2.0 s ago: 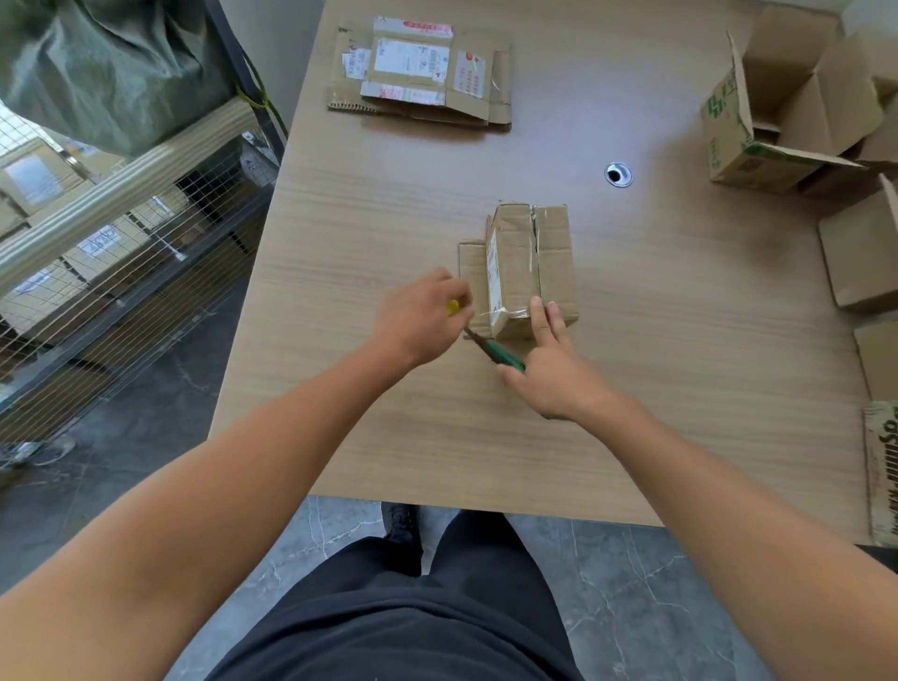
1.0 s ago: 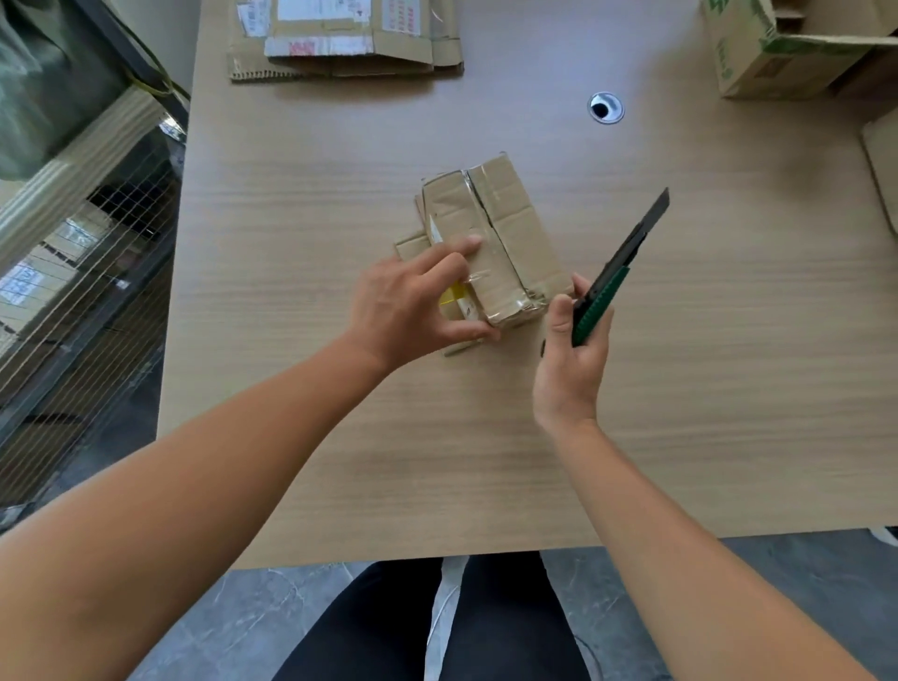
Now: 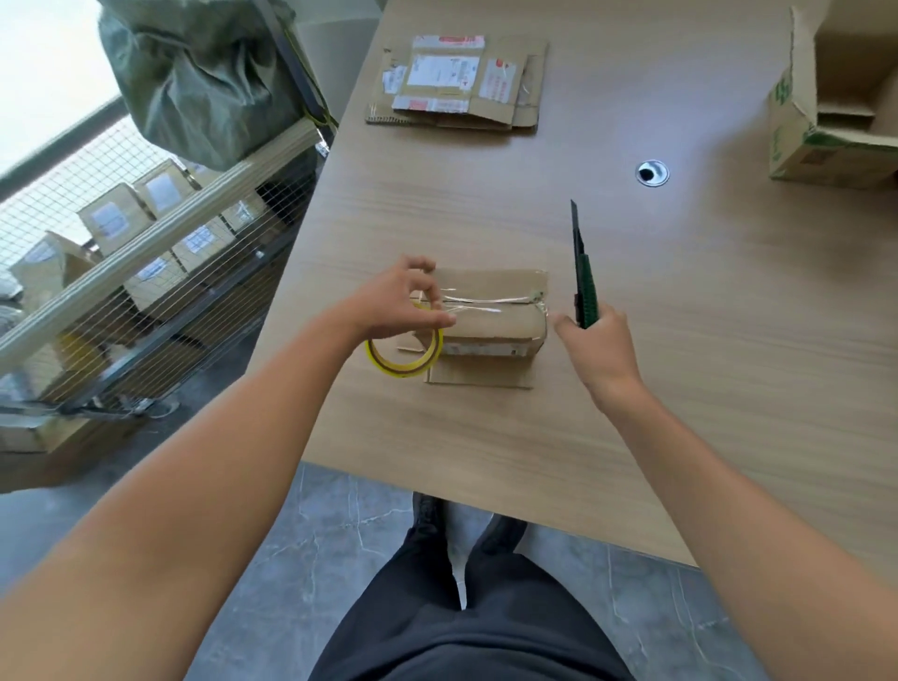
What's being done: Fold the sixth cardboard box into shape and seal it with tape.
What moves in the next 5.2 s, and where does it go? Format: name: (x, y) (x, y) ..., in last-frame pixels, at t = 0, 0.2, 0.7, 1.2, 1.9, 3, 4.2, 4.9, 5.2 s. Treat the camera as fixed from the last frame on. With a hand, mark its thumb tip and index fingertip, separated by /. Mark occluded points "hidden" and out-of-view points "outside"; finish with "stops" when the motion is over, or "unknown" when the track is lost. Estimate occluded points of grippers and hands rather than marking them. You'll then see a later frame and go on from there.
plain brown cardboard box: (485, 317) (487, 331) (504, 314) (504, 314) (504, 314) (504, 314) (529, 296) (521, 296) (528, 294)
yellow tape roll: (403, 341) (421, 373) (443, 414) (499, 420) (387, 398) (423, 337) (468, 340) (433, 319) (439, 324)
green utility knife: (584, 281) (553, 328) (597, 293) (605, 323) (672, 352) (572, 332) (501, 315) (486, 350) (480, 359)
left hand: (452, 321)/(437, 314) (465, 338)/(449, 336) (462, 364)/(483, 377) (531, 371)/(545, 383) (428, 380)/(419, 380) (443, 331)/(440, 336) (504, 343)/(478, 336) (451, 328)/(445, 326) (453, 326)/(448, 329)
right hand: (553, 311)/(574, 328) (512, 361)/(521, 366) (573, 326)/(577, 336) (553, 377)/(578, 391) (610, 383)/(612, 393) (549, 342)/(550, 348) (500, 336)/(506, 349) (487, 360)/(502, 363) (478, 375)/(505, 374)

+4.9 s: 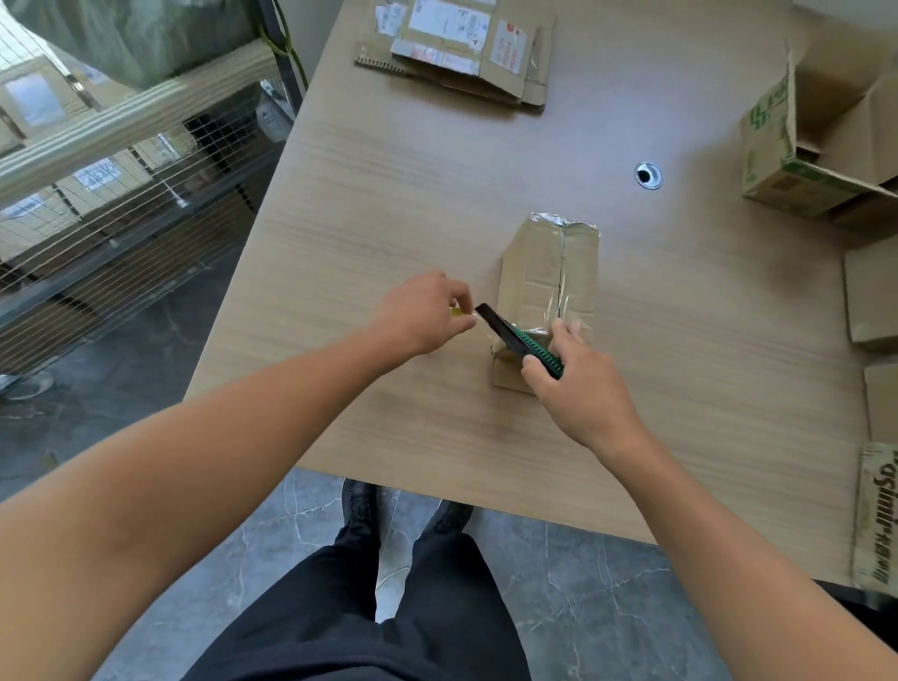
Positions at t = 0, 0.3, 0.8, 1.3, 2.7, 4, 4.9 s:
yellow tape roll: (456, 306) (466, 312) (461, 307) (435, 226) (494, 290) hidden (270, 338)
green utility knife: (528, 345) (508, 353) (502, 360) (526, 374) (605, 304) (381, 350) (390, 336)
left hand: (477, 317)/(468, 315) (483, 315)/(476, 319) (479, 329)/(472, 326) (467, 242)/(446, 211) (533, 292)/(521, 282) (312, 322)/(310, 325) (335, 331)/(344, 315)
right hand: (529, 357)/(545, 361) (510, 371)/(531, 370) (505, 387)/(515, 388) (518, 392)/(530, 406) (596, 316)/(584, 302) (373, 364)/(389, 374) (413, 372)/(438, 335)

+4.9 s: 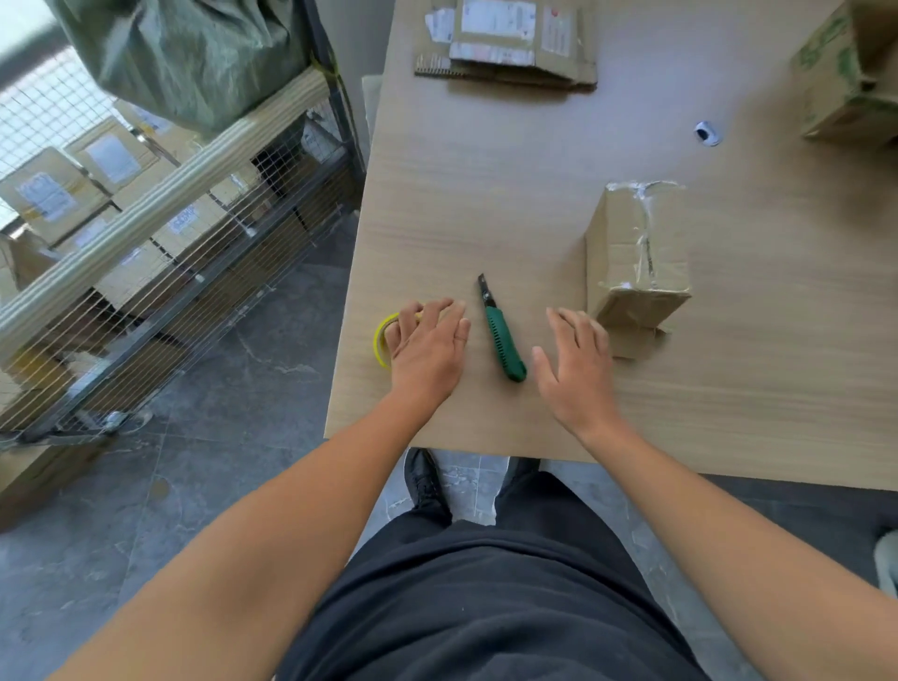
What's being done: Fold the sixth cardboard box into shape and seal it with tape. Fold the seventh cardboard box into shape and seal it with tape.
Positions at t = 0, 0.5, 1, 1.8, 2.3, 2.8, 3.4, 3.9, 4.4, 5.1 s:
plain brown cardboard box: (638, 258) (637, 257) (634, 255) (643, 347) (635, 357) (640, 364) (679, 322) (857, 221) (887, 193) (887, 193)
left hand: (462, 322)/(461, 308) (646, 236)/(589, 196) (659, 223)/(607, 211) (683, 308)/(614, 305) (586, 403)/(602, 344) (666, 463)/(635, 350) (688, 343)/(682, 328) (887, 217)/(895, 213) outside/(863, 132) (494, 28)/(448, 15)
right hand: (540, 348)/(554, 312) (665, 257)/(703, 218) (674, 247)/(671, 227) (749, 330)/(721, 331) (707, 420)/(774, 370) (676, 452)/(714, 369) (761, 395)/(800, 340) outside outside (549, 32)/(569, 6)

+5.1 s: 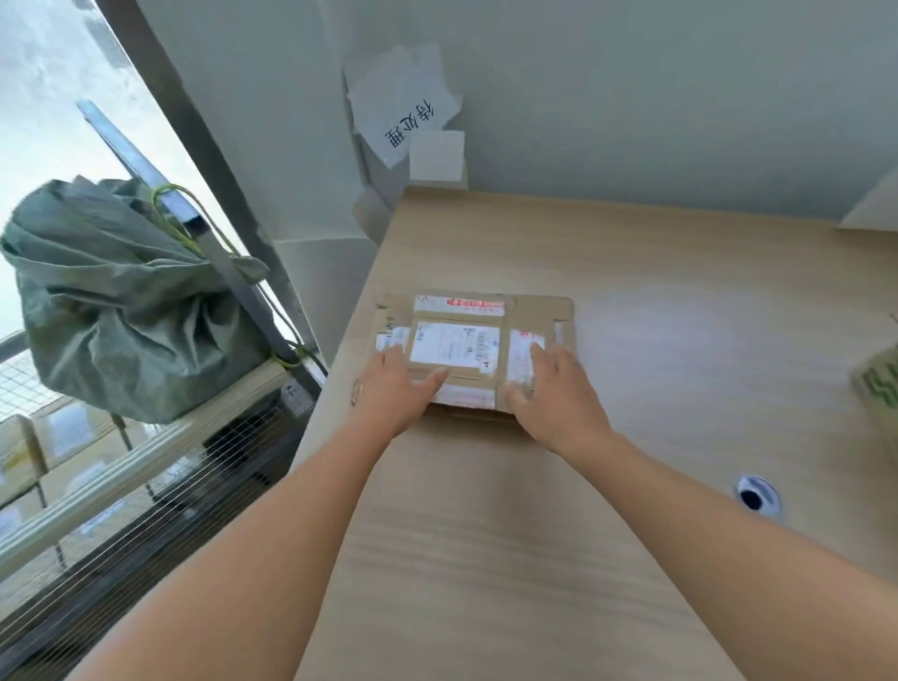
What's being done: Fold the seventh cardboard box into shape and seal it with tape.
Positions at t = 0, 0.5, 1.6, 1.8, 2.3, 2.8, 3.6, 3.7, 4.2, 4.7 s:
cardboard box with red and white tape: (470, 351) (511, 439) outside outside outside outside outside outside outside outside
left hand: (441, 371)/(395, 346) (473, 480)/(443, 447) outside outside outside outside outside outside outside outside
right hand: (509, 382)/(536, 344) (545, 462)/(605, 406) outside outside outside outside outside outside outside outside

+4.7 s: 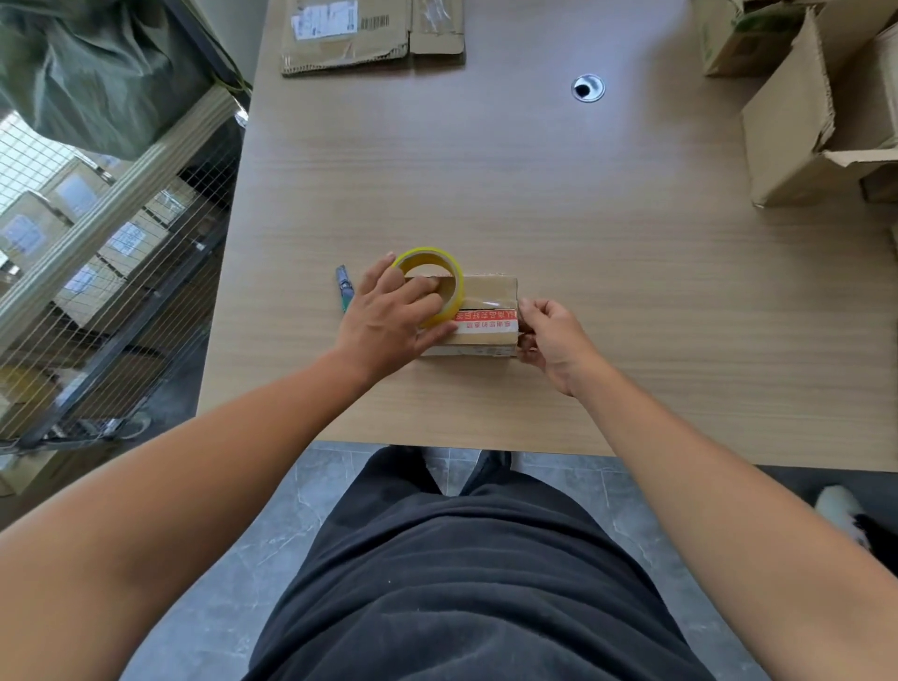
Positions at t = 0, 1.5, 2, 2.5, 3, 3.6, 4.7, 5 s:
cardboard box with red and white tape: (474, 315) (424, 305) (438, 274) (431, 275) (406, 265) (411, 264) (430, 230) (421, 237)
yellow tape roll: (428, 284) hidden hidden (342, 258) (315, 264) hidden (355, 269) (293, 310)
green utility knife: (345, 289) (345, 289) (345, 289) (412, 307) (378, 286) (369, 312) (446, 253) (441, 253)
left hand: (449, 317)/(422, 308) (391, 291)/(408, 266) (403, 246)/(429, 222) (404, 259)/(425, 225) (375, 275)/(372, 261) (367, 262)/(365, 263) (410, 295)/(392, 278) (358, 282)/(361, 286)
right hand: (519, 301)/(516, 313) (470, 281)/(484, 245) (331, 353)/(363, 320) (425, 329)/(433, 345) (388, 300)/(421, 307) (392, 322)/(422, 335) (448, 286)/(465, 266) (433, 287)/(460, 273)

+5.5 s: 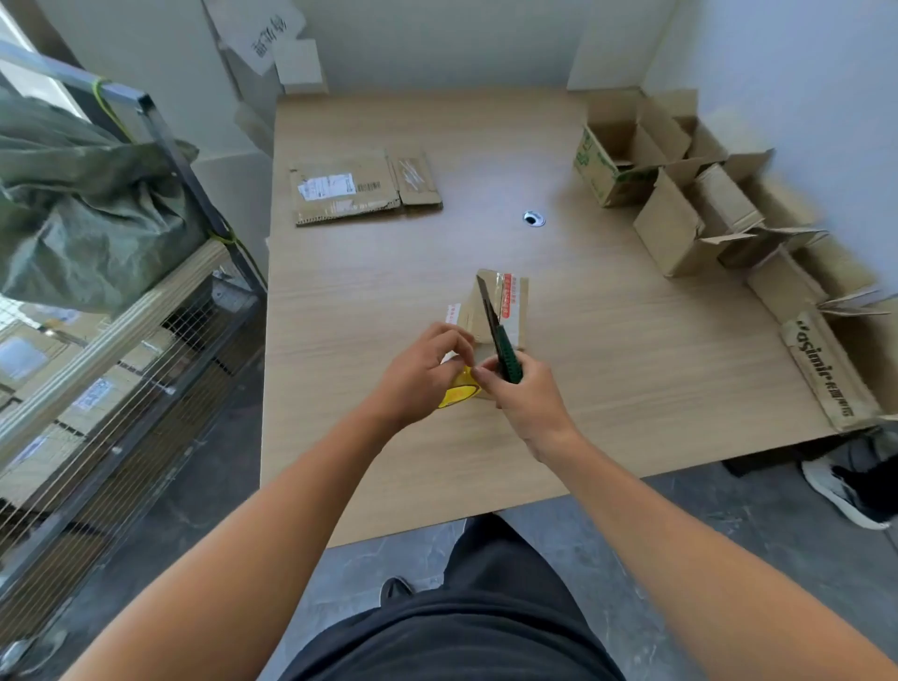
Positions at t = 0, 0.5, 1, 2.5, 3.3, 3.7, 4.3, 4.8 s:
cardboard box with red and white tape: (497, 316) (497, 316) (497, 316) (513, 293) (514, 307) (510, 307) (516, 302) (504, 310)
yellow tape roll: (457, 386) (483, 372) (433, 355) (461, 329) (470, 343) (471, 344) (460, 352) hidden
green utility knife: (502, 344) (553, 330) (597, 330) (562, 307) (550, 323) (555, 325) (511, 333) (504, 373)
left hand: (464, 361)/(472, 367) (481, 360)/(483, 333) (452, 338)/(450, 334) (482, 324)/(469, 336) (501, 352)/(471, 347) (500, 346)/(469, 349) (475, 349)/(477, 341) (466, 352)/(466, 352)
right hand: (471, 370)/(480, 374) (513, 343)/(518, 346) (549, 342)/(564, 347) (540, 328)/(539, 333) (532, 349)/(526, 350) (533, 344)/(532, 354) (503, 346)/(503, 342) (498, 375)/(502, 379)

